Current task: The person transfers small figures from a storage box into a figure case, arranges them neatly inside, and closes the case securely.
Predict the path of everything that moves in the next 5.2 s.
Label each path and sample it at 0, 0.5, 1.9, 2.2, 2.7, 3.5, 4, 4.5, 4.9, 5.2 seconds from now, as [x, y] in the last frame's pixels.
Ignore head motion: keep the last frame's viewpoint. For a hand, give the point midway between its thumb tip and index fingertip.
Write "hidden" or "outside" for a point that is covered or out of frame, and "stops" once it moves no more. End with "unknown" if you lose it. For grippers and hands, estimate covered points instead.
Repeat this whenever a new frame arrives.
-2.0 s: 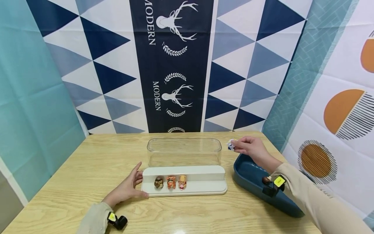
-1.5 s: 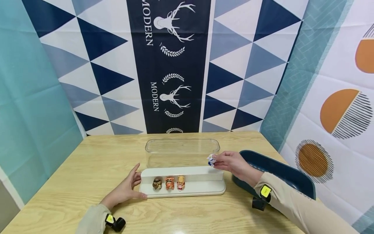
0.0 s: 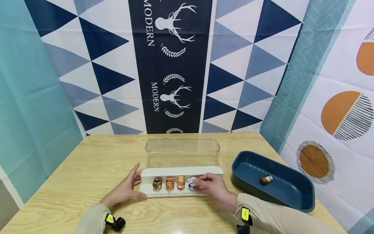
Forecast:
brown-haired figurine: [266, 180] [266, 180] [266, 180] [266, 180] [266, 180] hidden hidden hidden [257, 160] [253, 151]
right hand: [201, 181] [200, 180] [208, 175] [216, 162] [236, 151] [264, 174] [268, 180] [267, 180] [263, 164] [258, 154]

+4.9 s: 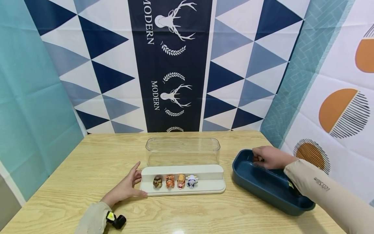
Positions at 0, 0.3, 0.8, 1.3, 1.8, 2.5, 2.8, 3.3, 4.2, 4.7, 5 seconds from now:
brown-haired figurine: [257, 159] [252, 149] [241, 142] [229, 146] [223, 151] [213, 165] [209, 170] [205, 177] stops
right hand: [262, 162] [257, 152] [246, 140] [237, 143] [227, 143] [218, 161] [214, 166] [210, 175] [208, 179] [207, 179] [208, 176]

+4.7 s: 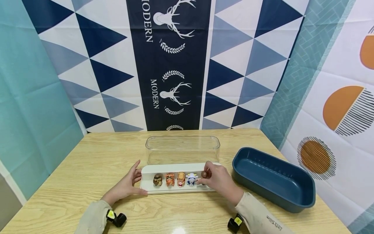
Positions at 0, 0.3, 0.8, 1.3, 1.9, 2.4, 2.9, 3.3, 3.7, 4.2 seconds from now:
clear plastic case cover: [183, 150] [183, 150] [183, 150] [183, 150] [182, 149] [185, 146] [184, 142] [185, 150] [185, 158] [184, 164]
right hand: [207, 179] [208, 175] [205, 150] [197, 148] [197, 147] [200, 142] [202, 138] [204, 145] [203, 153] [203, 158]

